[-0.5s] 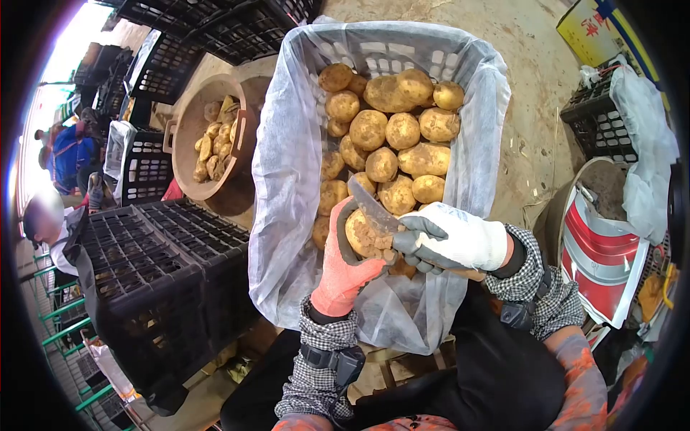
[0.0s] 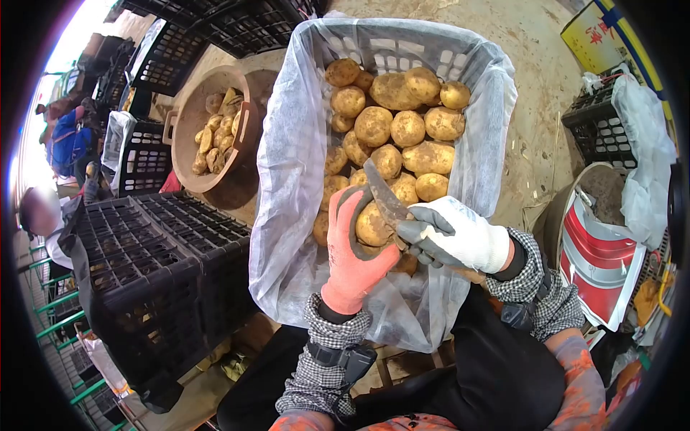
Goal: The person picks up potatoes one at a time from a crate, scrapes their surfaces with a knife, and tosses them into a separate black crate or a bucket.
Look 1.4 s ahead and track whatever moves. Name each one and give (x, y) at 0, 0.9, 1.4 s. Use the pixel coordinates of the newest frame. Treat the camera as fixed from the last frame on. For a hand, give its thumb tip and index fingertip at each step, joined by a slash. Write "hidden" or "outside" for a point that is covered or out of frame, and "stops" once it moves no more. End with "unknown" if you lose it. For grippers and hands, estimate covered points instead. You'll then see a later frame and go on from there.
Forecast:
left hand: (390, 245)/(367, 193) (376, 234)/(370, 195) (379, 223)/(368, 188)
right hand: (404, 233)/(407, 244) (408, 230)/(410, 246) (407, 216)/(402, 229)

